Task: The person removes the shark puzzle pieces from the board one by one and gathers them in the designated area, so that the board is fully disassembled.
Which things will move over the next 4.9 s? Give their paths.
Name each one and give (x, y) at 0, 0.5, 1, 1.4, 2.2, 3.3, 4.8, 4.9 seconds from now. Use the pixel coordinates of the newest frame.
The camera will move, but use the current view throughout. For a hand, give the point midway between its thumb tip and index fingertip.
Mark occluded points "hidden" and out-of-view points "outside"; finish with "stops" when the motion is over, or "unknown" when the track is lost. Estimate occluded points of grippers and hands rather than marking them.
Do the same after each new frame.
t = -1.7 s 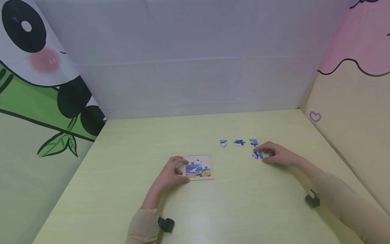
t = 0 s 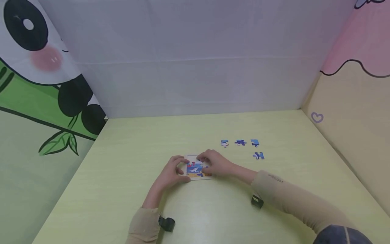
light blue and white puzzle piece: (199, 166) (199, 165) (199, 165) (200, 164) (222, 161) (243, 157) stops
right hand: (194, 164) (194, 164) (193, 164) (193, 162) (217, 159) (237, 156) stops

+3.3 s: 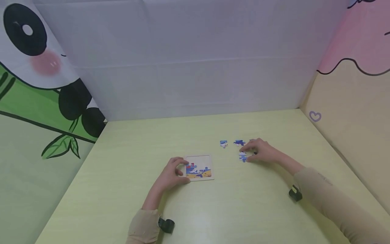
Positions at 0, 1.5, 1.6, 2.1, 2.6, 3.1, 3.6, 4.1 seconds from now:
right hand: (237, 155) (238, 156) (237, 156) (215, 153) (190, 162) (188, 167) stops

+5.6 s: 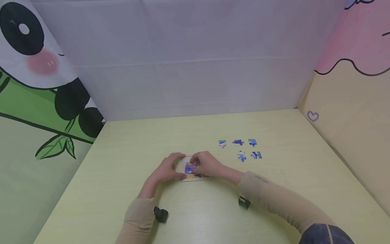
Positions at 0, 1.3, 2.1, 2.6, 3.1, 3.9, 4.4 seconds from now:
blue puzzle piece with red patch: (190, 167) (224, 156) stops
right hand: (186, 167) (218, 156) stops

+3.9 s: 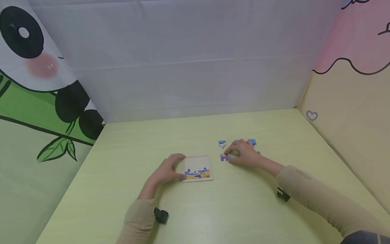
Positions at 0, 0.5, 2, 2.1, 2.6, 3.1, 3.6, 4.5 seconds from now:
orange and blue corner puzzle piece: (206, 174) (206, 174) (206, 174) (206, 174) (206, 174) (206, 173) (209, 172) (218, 175)
right hand: (221, 158) (220, 157) (198, 173) (197, 174) (198, 173) (201, 173) (204, 172) (211, 175)

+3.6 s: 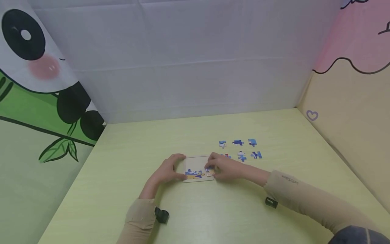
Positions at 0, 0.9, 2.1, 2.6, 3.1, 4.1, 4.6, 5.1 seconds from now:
orange and blue corner puzzle piece: (210, 172) (218, 175) (255, 169) (263, 168) stops
right hand: (205, 172) (211, 175) (247, 170) (256, 169) (256, 169) (254, 167) (232, 157) (201, 162)

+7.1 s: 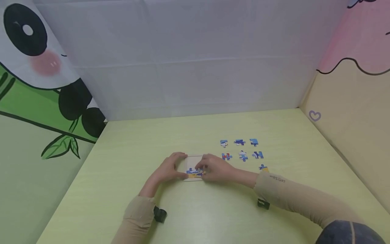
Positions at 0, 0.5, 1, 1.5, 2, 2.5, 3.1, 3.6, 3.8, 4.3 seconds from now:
blue, white and yellow edge puzzle piece: (199, 174) (214, 173) (231, 171) (245, 172) stops
right hand: (194, 173) (209, 172) (225, 171) (239, 172) (242, 172) (242, 172) (238, 170) (223, 164) (212, 162) (191, 168)

